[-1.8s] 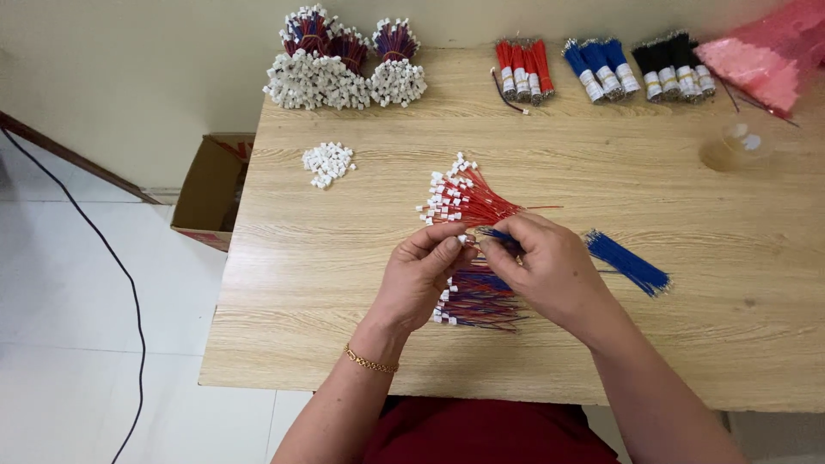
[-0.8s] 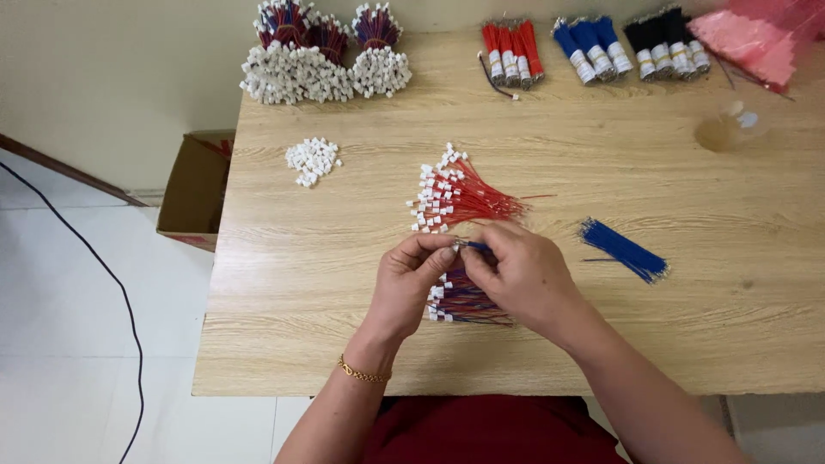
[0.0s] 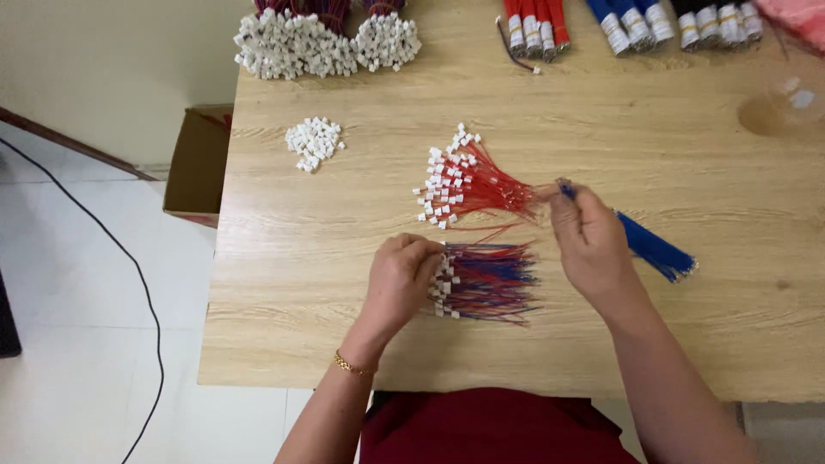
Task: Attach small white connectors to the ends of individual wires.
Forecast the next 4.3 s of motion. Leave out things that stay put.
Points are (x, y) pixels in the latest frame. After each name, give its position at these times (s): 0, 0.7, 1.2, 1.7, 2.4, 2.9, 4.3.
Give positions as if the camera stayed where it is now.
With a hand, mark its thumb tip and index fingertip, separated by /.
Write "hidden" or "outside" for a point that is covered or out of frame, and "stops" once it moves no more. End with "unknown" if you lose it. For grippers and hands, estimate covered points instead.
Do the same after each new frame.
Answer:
small bunch of blue wires: (569, 193) (502, 233) (517, 252) (496, 255) (493, 246) (484, 252) (503, 231)
red wire with white connector: (445, 226) (457, 222) (481, 256) (459, 256) (462, 252) (463, 257) hidden
left hand: (438, 255)/(441, 250) (447, 237)/(451, 225) (471, 256)/(474, 248) (452, 254)/(458, 239) (456, 253)/(460, 239) (457, 256)/(461, 247) (415, 212)/(425, 200)
right hand: (555, 198)/(541, 197) (502, 237)/(496, 241) (491, 266)/(491, 254) (481, 262)/(482, 247) (477, 254)/(485, 247) (468, 257)/(481, 254) (498, 232)/(492, 232)

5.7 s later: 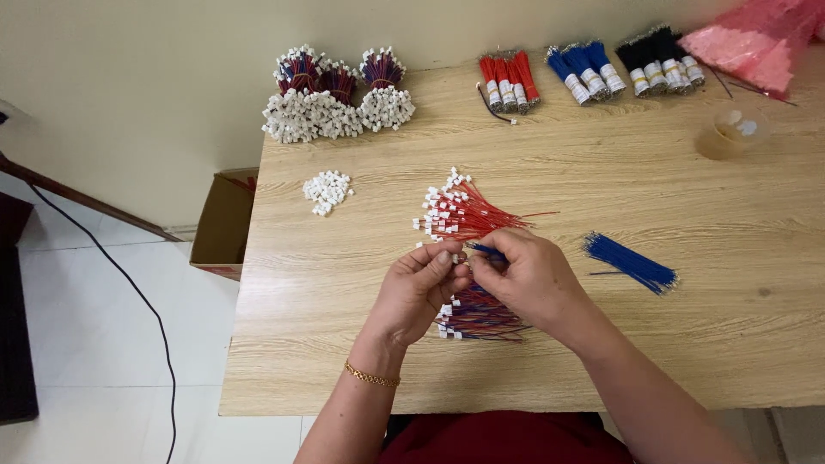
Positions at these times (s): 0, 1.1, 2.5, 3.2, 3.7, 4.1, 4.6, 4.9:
small bunch of blue wires: (489, 251) (538, 216) (493, 256) (496, 255) (499, 252) (498, 254) (483, 264) (546, 213)
red wire with white connector: hidden hidden (469, 260) (458, 256) (461, 256) (460, 258) (450, 281) hidden
left hand: (448, 255)/(458, 248) (432, 255)/(431, 249) (464, 259)/(466, 250) (447, 256)/(445, 239) (450, 257)/(448, 242) (450, 257)/(446, 242) (450, 280)/(444, 269) (439, 258)/(438, 251)
right hand: (473, 262)/(477, 255) (526, 220)/(512, 226) (476, 261)/(478, 258) (473, 262)/(476, 259) (478, 262)/(482, 258) (476, 263)/(480, 259) (477, 264)/(474, 271) (534, 216)/(522, 219)

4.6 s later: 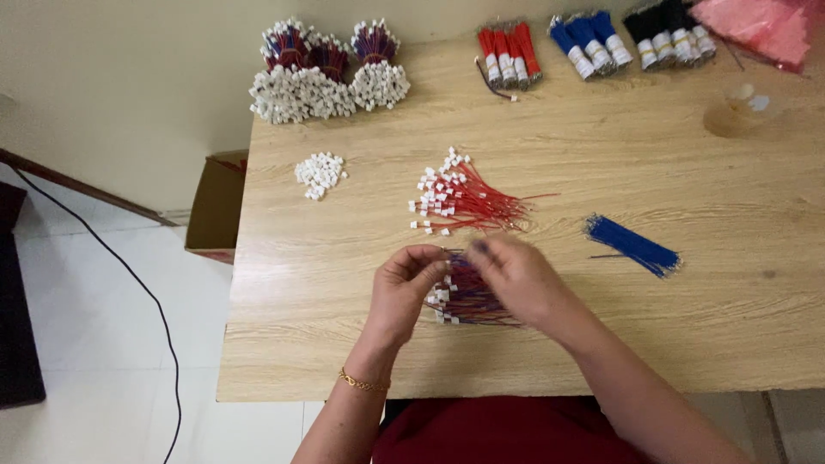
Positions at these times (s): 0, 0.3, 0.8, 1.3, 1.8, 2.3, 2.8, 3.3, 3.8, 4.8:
small bunch of blue wires: (482, 249) (548, 196) (518, 225) (511, 231) (510, 238) (505, 235) (504, 235) (498, 239) (472, 258) (524, 193)
red wire with white connector: hidden hidden (445, 219) (475, 226) (475, 233) (470, 235) (460, 236) (461, 239) (453, 256) hidden
left hand: (448, 265)/(442, 254) (437, 243)/(436, 235) (450, 228)/(443, 226) (471, 226)/(472, 220) (468, 233)/(471, 223) (465, 235)/(470, 231) (448, 231)/(457, 226) (451, 233)/(461, 225) (441, 258)/(449, 251) (422, 234)/(424, 230)
right hand: (475, 250)/(472, 256) (536, 198)/(523, 202) (498, 223)/(496, 225) (485, 231)/(487, 232) (483, 239)/(481, 238) (483, 235)/(477, 231) (479, 237)/(480, 235) (476, 243)/(478, 243) (459, 261)/(465, 259) (516, 196)/(503, 203)

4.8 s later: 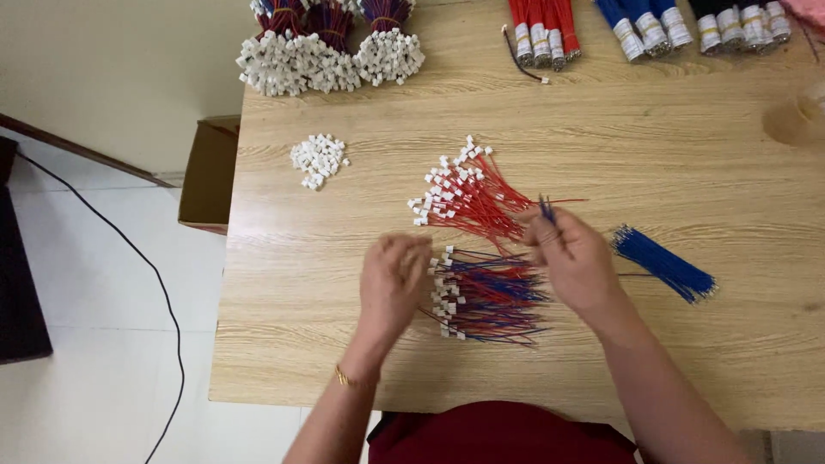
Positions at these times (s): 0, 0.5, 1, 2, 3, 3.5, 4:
small bunch of blue wires: (548, 214) (533, 219) (506, 235) (527, 261) (518, 279) (515, 272) (504, 288)
red wire with white connector: hidden hidden hidden (426, 222) (473, 280) (456, 273) (458, 281)
left hand: (427, 250)/(430, 245) (433, 233)/(433, 220) (433, 226)/(430, 222) (428, 226)/(427, 217) (470, 285)/(471, 280) (449, 275)/(451, 258) (448, 276)/(452, 258)
right hand: (538, 218)/(522, 222) (527, 223)/(517, 228) (502, 238)/(491, 227) (513, 266)/(507, 262) (484, 288)/(484, 273) (486, 285)/(489, 274) (476, 297)/(481, 290)

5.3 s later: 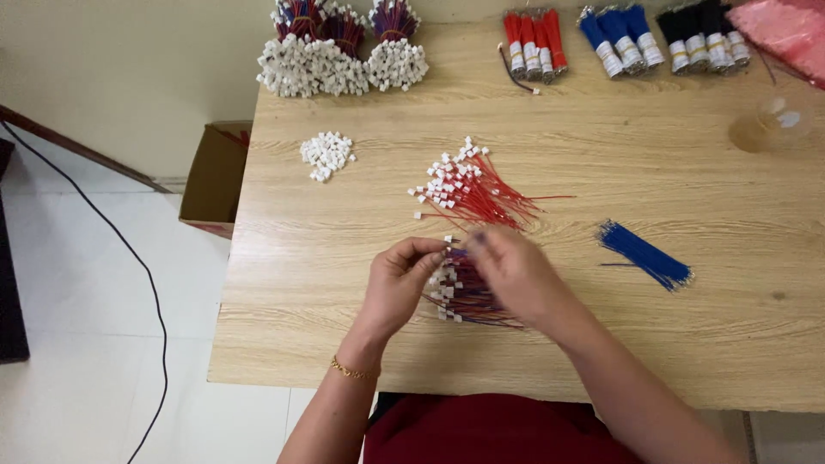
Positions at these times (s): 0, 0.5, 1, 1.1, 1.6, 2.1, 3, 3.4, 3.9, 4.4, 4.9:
small bunch of blue wires: (480, 240) (523, 208) (515, 280) (510, 308) (480, 280) (482, 250) (498, 258) (499, 255) (490, 263) (527, 221) (504, 233)
red wire with white connector: hidden (489, 320) (489, 320) (489, 320) (467, 286) (468, 252) (459, 257) (465, 259) (471, 263) hidden hidden
red wire with white connector: (418, 215) (418, 215) (418, 215) (418, 215) (418, 215) (418, 215) (418, 215) (418, 215) (418, 215) (416, 217) (445, 224)
left hand: (443, 255)/(445, 244) (419, 199)/(423, 187) (429, 203)/(426, 198) (423, 204)/(420, 199) (392, 230)/(393, 221) (464, 254)/(465, 245) (448, 248)/(460, 246) (455, 251)/(466, 250) (467, 262)/(472, 261) (419, 220)/(415, 215) (444, 222)/(450, 215)
right hand: (474, 248)/(469, 254) (521, 212)/(512, 223) (494, 298)/(497, 280) (502, 324)/(502, 307) (476, 289)/(476, 277) (477, 256)/(474, 257) (480, 264)/(479, 259) (481, 263)/(484, 260) (478, 267)/(479, 265) (526, 223)/(518, 229) (498, 238)/(493, 241)

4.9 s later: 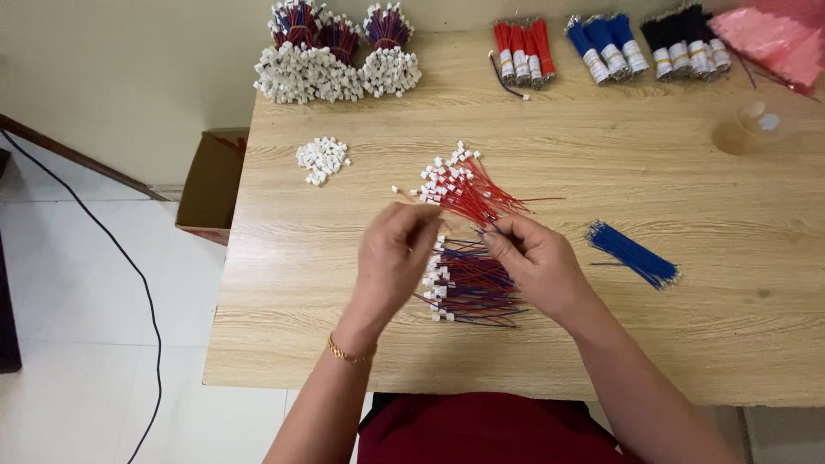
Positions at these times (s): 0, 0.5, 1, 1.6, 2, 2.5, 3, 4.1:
small bunch of blue wires: (495, 231) (508, 244) (502, 245) (495, 246) (502, 244) (500, 242) (484, 253) (497, 242)
red wire with white connector: (438, 222) (476, 243) (463, 241) (466, 242) (463, 240) (466, 246) (460, 257) hidden
red wire with white connector: (394, 189) (394, 189) (394, 189) (394, 189) (394, 189) (394, 189) (394, 189) (477, 240)
left hand: (437, 220)/(443, 213) (465, 243)/(470, 236) (453, 242)/(459, 226) (455, 246)/(460, 230) (452, 244)/(459, 226) (456, 248)/(460, 231) (424, 227)/(425, 213) (470, 246)/(476, 233)
right hand: (490, 236)/(485, 239) (485, 246)/(483, 244) (484, 246)/(486, 242) (481, 249)/(484, 247) (480, 247)/(484, 244) (479, 250)/(486, 249) (478, 256)/(481, 262) (491, 245)/(485, 243)

